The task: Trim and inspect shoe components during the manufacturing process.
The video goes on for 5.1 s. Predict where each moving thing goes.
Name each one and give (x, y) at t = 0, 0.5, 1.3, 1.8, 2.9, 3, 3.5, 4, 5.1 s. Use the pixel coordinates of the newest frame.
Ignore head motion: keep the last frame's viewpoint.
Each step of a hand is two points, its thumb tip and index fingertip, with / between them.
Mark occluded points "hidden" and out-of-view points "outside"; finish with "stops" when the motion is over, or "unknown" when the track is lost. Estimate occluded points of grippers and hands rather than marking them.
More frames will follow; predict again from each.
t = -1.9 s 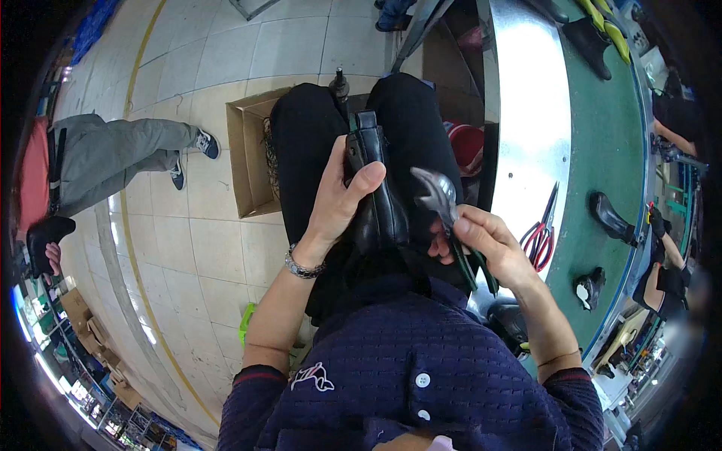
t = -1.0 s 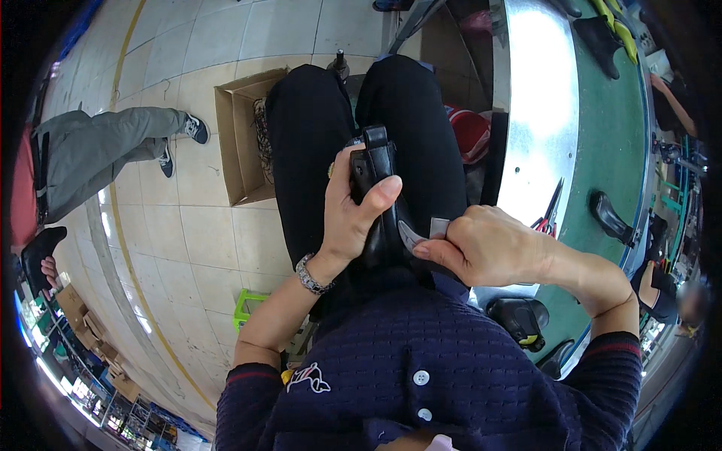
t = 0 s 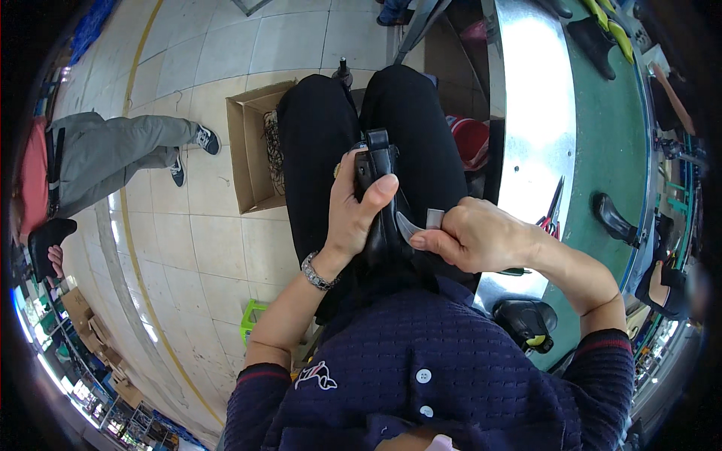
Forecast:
black leather ankle boot on a last: (381, 203) (403, 183) (451, 213) (434, 192) (377, 159) (359, 147) (339, 119) (349, 120) (353, 109)
green-handled lasting pliers: (420, 231) (531, 161) (545, 178) (545, 178) (545, 178) (545, 178) (528, 178) (533, 135) (533, 135)
red-handled scissors: (549, 216) (549, 216) (549, 216) (549, 216) (549, 216) (549, 216) (549, 216) (547, 231) (508, 139)
left hand: (391, 178)/(380, 162) (396, 162)/(384, 119) (474, 215)/(438, 175) (449, 179)/(436, 151) (345, 131)/(384, 132) (327, 114)/(381, 121) (319, 88)/(365, 97) (338, 125)/(339, 122) (334, 73)/(321, 47)
right hand: (411, 241)/(461, 258) (526, 173)/(529, 167) (472, 232)/(480, 241) (449, 223)/(464, 208) (437, 184)/(433, 132) (499, 168)/(498, 129) (521, 189)/(533, 168) (535, 247)/(551, 246) (495, 159)/(490, 171)

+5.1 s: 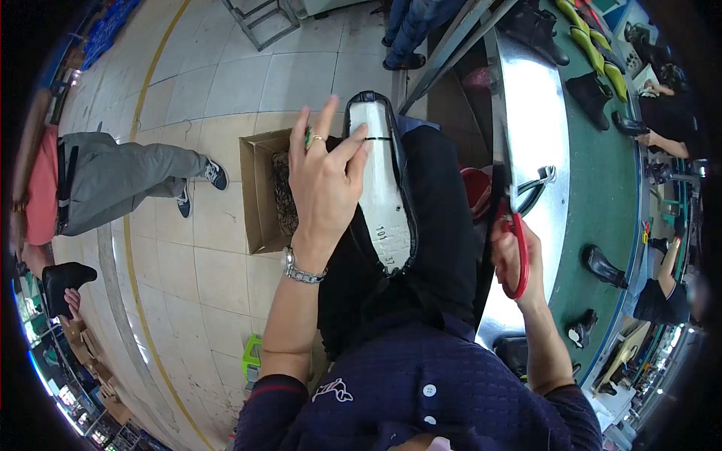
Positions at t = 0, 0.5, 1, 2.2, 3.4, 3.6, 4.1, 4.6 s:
black leather ankle boot on a last: (380, 186) (386, 190) (386, 190) (422, 121) (429, 120) (428, 119) (424, 124) (422, 123)
green-handled lasting pliers: (532, 188) (532, 188) (531, 196) (553, 171) (491, 116) (473, 86) (482, 93) (462, 87)
red-handled scissors: (513, 225) (540, 272) stops
thin black strap: (372, 139) (233, 125) hidden hidden hidden hidden hidden hidden
left hand: (363, 148)/(352, 121) (195, 132)/(203, 122) (342, 204)/(327, 161) (421, 83)/(409, 81) (433, 152)/(435, 104) (437, 150)/(437, 105) stops
right hand: (499, 232)/(493, 238) (544, 278)/(552, 271) (540, 212)/(526, 181) (551, 177)/(529, 163) (503, 142)/(488, 94) (486, 118)/(477, 74) (489, 124)/(484, 84) (478, 123)/(473, 72)

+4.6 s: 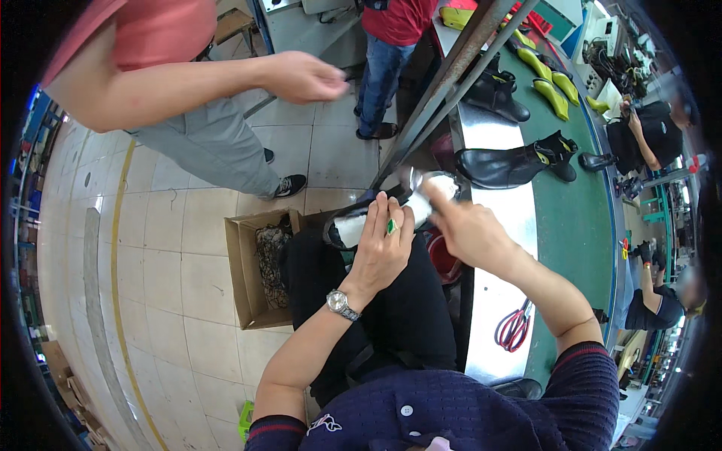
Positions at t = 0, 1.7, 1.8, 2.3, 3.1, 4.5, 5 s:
black leather ankle boot on a last: (389, 214) (392, 247) (357, 276) (357, 282) (359, 286) (354, 273) (347, 269)
green-handled lasting pliers: (420, 186) (447, 228) (426, 281) (366, 284) (310, 246) (317, 336) (343, 310)
left hand: (407, 232)/(403, 200) (380, 279)/(339, 220) (366, 290)/(323, 259) (334, 289)/(332, 278) (348, 256)/(342, 231) (366, 321)/(361, 291) (348, 322)/(328, 269)
right hand: (437, 212)/(430, 167) (444, 241)/(437, 206) (429, 296)/(418, 256) (397, 305)/(368, 270) (365, 267)/(314, 233) (381, 320)/(313, 315) (391, 318)/(350, 290)

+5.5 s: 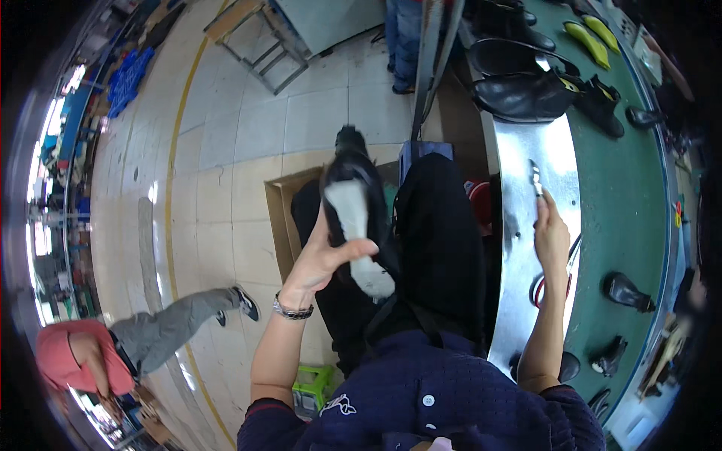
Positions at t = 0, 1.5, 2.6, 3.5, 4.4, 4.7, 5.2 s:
black leather ankle boot on a last: (359, 216) (385, 274) (417, 288) (399, 231) hidden hidden hidden
green-handled lasting pliers: (538, 186) (419, 298) (489, 269) (541, 237) stops
black leather ankle boot on a last: (527, 96) (527, 96) (527, 96) (527, 96) (527, 96) (521, 91) (557, 167)
left hand: (372, 246)/(345, 186) (385, 245)/(389, 246) (380, 240)/(418, 248) (371, 162)/(414, 173) unknown
right hand: (537, 203)/(541, 195) (407, 307)/(450, 328) (484, 277)/(496, 286) (461, 317)/(468, 270) (589, 157)/(598, 134) (575, 106)/(568, 88) (574, 148)/(586, 134)

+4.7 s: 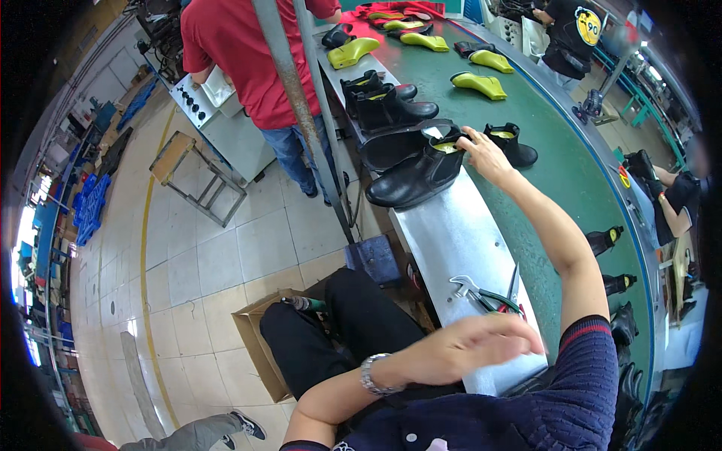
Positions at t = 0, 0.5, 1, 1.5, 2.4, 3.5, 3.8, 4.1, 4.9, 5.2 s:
black leather ankle boot on a last: (420, 173) (445, 242) (364, 310) (360, 333) (371, 364) (354, 373) stops
left hand: (519, 347)/(538, 353) (419, 315)/(400, 266) (374, 364)/(340, 296) (379, 383)/(329, 330) (368, 361)/(355, 331) (364, 405)/(333, 379) (365, 418)/(330, 379) (356, 414)/(337, 381) (376, 411)/(336, 383) (365, 410)/(335, 381)
right hand: (473, 159)/(460, 147) (451, 222)/(460, 202) (331, 276)/(340, 280) (356, 344)/(359, 324) (379, 364)/(408, 355) (345, 381)/(329, 368) (349, 387)/(332, 374) (344, 389)/(328, 375) (335, 384)/(331, 378) (333, 355)/(310, 331)

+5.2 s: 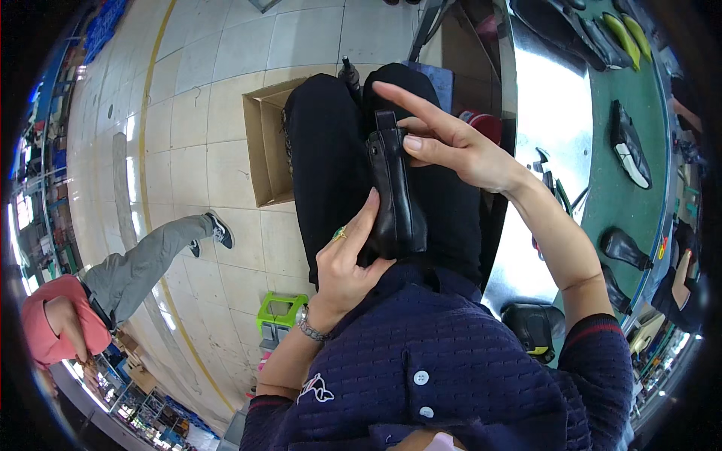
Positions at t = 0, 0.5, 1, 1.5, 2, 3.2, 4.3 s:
green-handled lasting pliers: (551, 180) (551, 180) (551, 180) (551, 180) (551, 180) outside (380, 32)
black leather ankle boot on a last: (395, 192) (391, 190) (319, 119) (348, 116) (355, 112) (367, 105) (368, 95)
left hand: (391, 250)/(376, 193) (385, 244)/(373, 188) (298, 103)/(293, 83) (324, 40)/(328, 44) (342, 42)/(338, 41) (346, 37)/(345, 29) (341, 47)/(345, 30)
right hand: (403, 151)/(377, 105) (397, 196)/(379, 128) (351, 213)/(364, 89) (349, 166)/(387, 77) (361, 156)/(386, 82) (354, 66)/(385, 23) (409, 74)/(393, 40)

